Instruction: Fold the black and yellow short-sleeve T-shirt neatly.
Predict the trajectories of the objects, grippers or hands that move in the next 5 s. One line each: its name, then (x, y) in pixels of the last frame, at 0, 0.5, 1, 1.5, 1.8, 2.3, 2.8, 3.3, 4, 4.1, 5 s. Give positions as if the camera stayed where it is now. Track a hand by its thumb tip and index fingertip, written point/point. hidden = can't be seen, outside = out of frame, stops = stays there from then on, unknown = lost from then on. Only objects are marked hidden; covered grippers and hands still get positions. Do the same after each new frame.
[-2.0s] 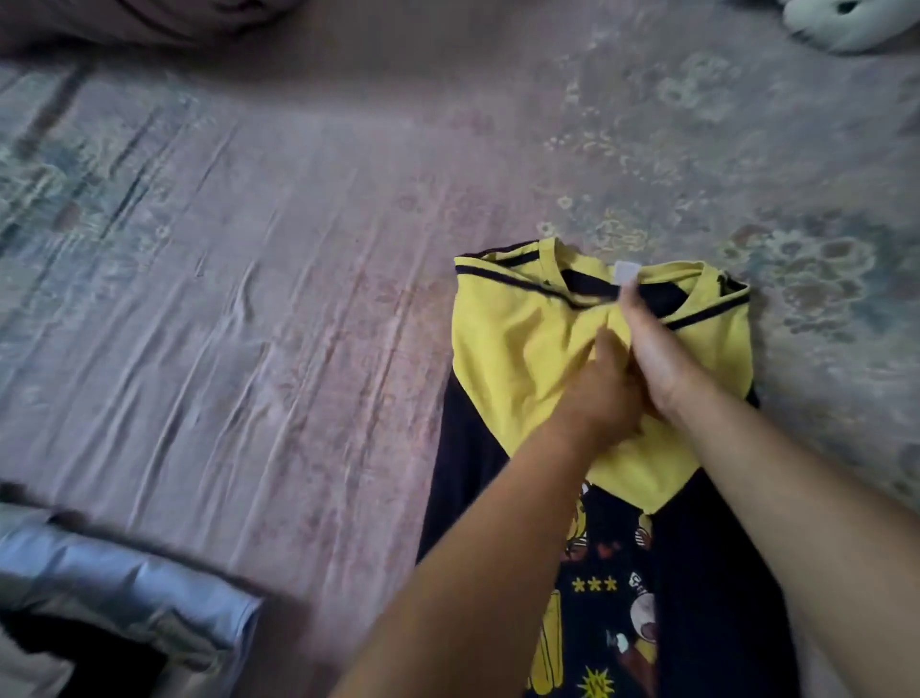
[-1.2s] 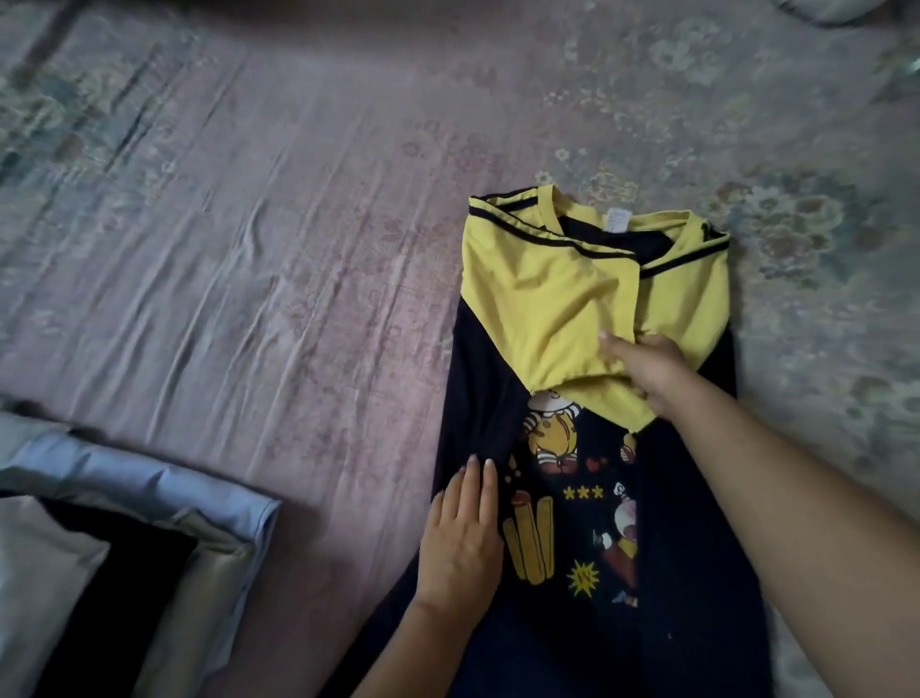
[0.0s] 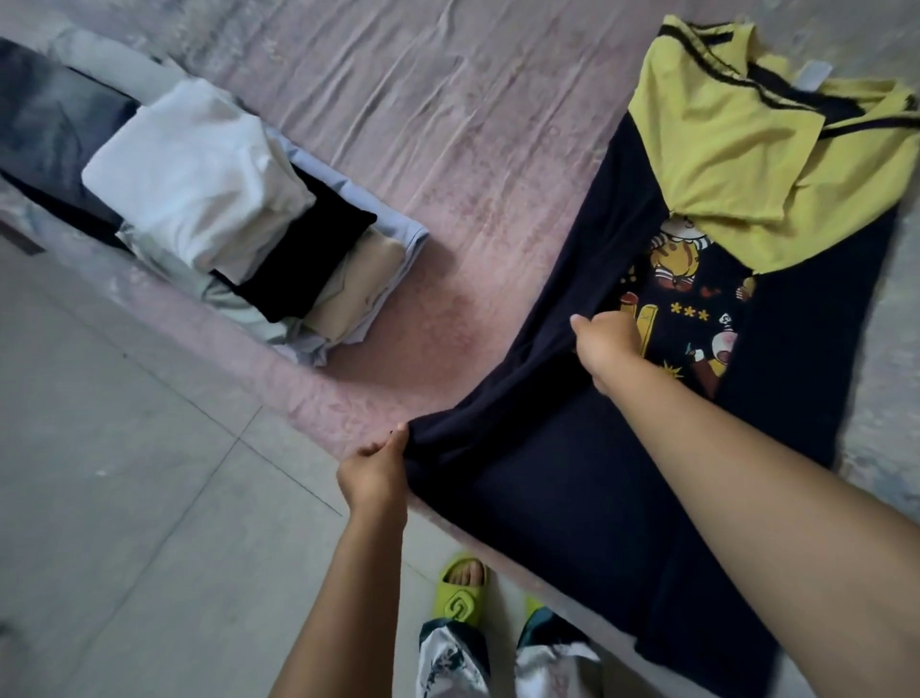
black and yellow T-shirt: (668, 353) (666, 350) (680, 346) (680, 350) (689, 353) (693, 351) (689, 351) (685, 360) (680, 350) stops
left hand: (402, 421)/(396, 450) (438, 483)/(430, 448) (478, 511)/(468, 495) (473, 544)/(474, 531) (535, 498)/(511, 457) (494, 480)/(491, 454) (534, 496)/(507, 472) (508, 531)/(516, 485) (447, 492)/(502, 470) (483, 492)/(508, 476) (488, 495)/(510, 479)
right hand: (576, 311)/(577, 326) (590, 314)/(582, 320) (568, 297)/(587, 323) (560, 381)/(559, 388) (558, 386)/(551, 386) (535, 434)/(542, 447) (524, 452)/(517, 445) (544, 491)/(568, 486) (690, 660)/(672, 573) (688, 647)/(679, 577) (705, 676)/(676, 592)

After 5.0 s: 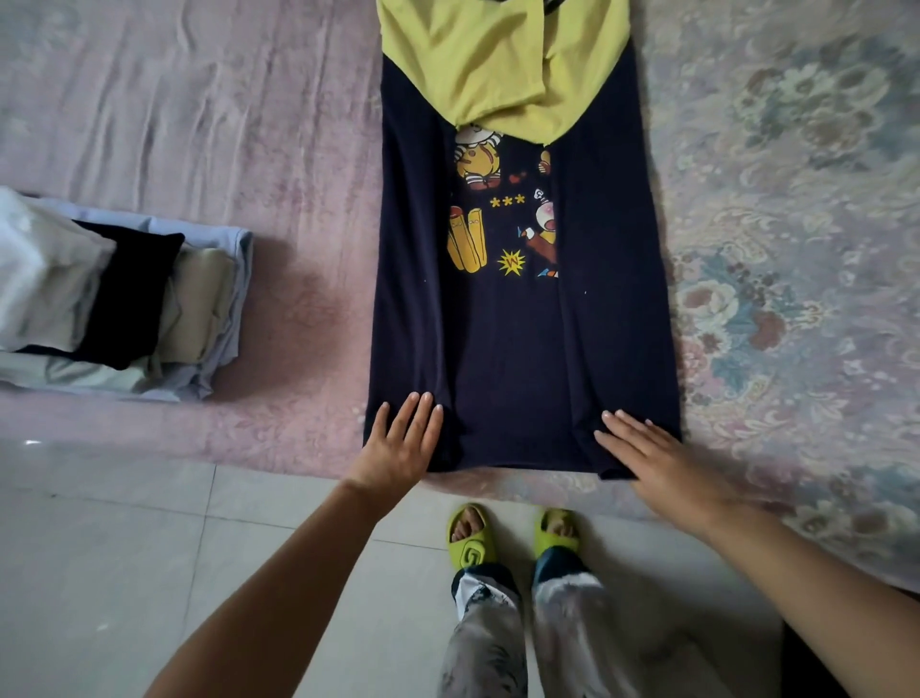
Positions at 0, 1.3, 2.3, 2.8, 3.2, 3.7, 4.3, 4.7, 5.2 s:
black and yellow T-shirt: (515, 237) (531, 316) (512, 267) (503, 180) (503, 193) (501, 193) (501, 184) (503, 246) (492, 234)
left hand: (412, 434)/(430, 413) (422, 570)/(439, 565) (388, 303)/(383, 298) (344, 77)/(347, 72) (337, 87)/(324, 75) (466, 228)/(460, 186) (410, 307)/(437, 275) (398, 288)/(397, 290) (347, 226)/(352, 240)
right hand: (650, 488)/(599, 434) (716, 542)/(632, 519) (630, 258)/(634, 246) (619, 1)/(618, 35) (610, 40)/(604, 55) (568, 209)/(567, 172) (637, 288)/(576, 236) (621, 280)/(627, 296) (615, 191)/(612, 219)

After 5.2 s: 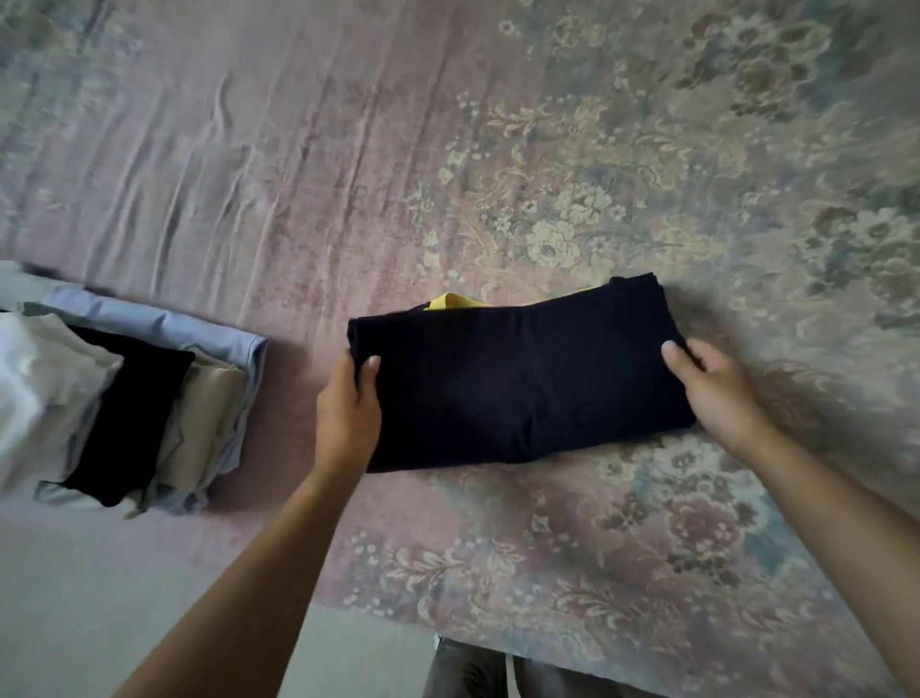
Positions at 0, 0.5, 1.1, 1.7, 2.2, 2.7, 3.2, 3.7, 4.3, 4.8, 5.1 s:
black and yellow T-shirt: (520, 377) (522, 373) (521, 377) (605, 363) (594, 365) (597, 370) (523, 375) (150, 384) (210, 449) (220, 461) (211, 475)
folded white garment: (43, 400) (43, 400) (43, 400) (43, 400) (43, 400) (43, 400) (43, 400) (43, 400) (53, 390) (54, 369) outside
left hand: (367, 357)/(371, 365) (485, 403)/(479, 356) (407, 379)/(365, 372) (696, 370)/(673, 314) (615, 455)/(612, 378) (581, 476)/(591, 373) (429, 482)/(431, 380) outside (8, 459)/(17, 353) (3, 429)/outside outside
right hand: (659, 346)/(652, 369) (525, 416)/(529, 361) (500, 447)/(516, 395) (719, 298)/(671, 337) (653, 345)/(675, 342) (624, 356)/(657, 353) (520, 386)/(534, 328) outside/(71, 305) (162, 448)/(224, 420) (181, 469)/(229, 432) (175, 492)/(210, 447)

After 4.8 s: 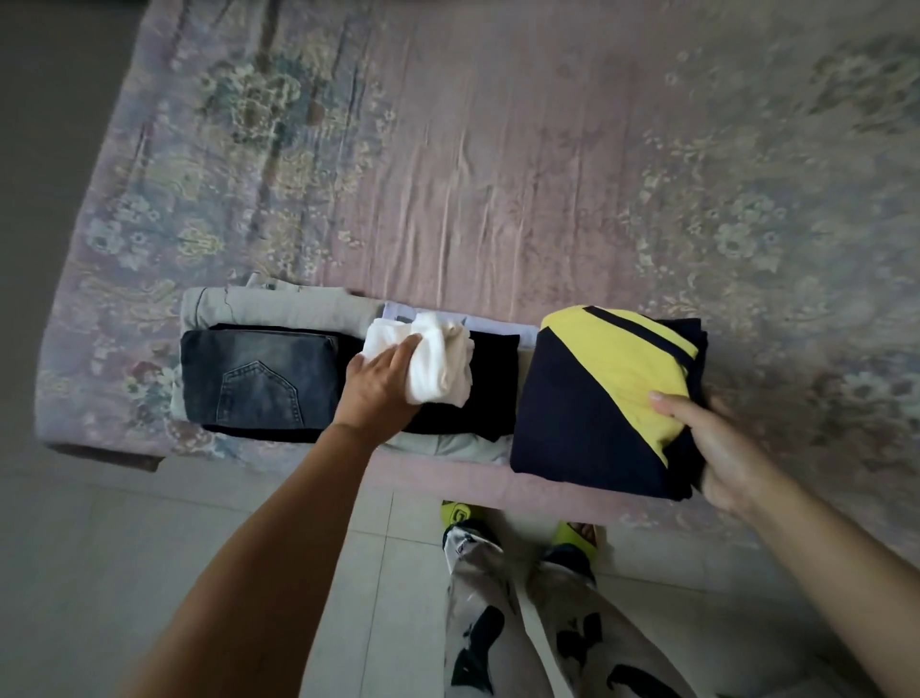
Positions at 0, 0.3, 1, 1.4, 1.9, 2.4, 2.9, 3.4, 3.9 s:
black and yellow T-shirt: (609, 402) (607, 411) (615, 417) (572, 415) (554, 422) (441, 388) (466, 392) (468, 373) (468, 373)
folded white garment: (421, 360) (419, 359) (414, 367) (416, 368) (358, 340) (332, 306) (418, 376) (428, 375) (431, 379)
left hand: (418, 401)/(411, 340) (411, 392)/(399, 335) (418, 413)/(397, 355) (435, 404)/(401, 359) (369, 370)/(352, 339) (326, 339)/(289, 292) (414, 421)/(417, 352) (429, 471)/(421, 351) (440, 459)/(423, 352)
right hand: (644, 396)/(641, 376) (643, 410)/(636, 386) (659, 433)/(640, 399) (606, 413)/(594, 404) (588, 422)/(596, 411) (477, 384)/(484, 372) (492, 373)/(490, 386) (424, 504)/(458, 379) (418, 480)/(449, 375)

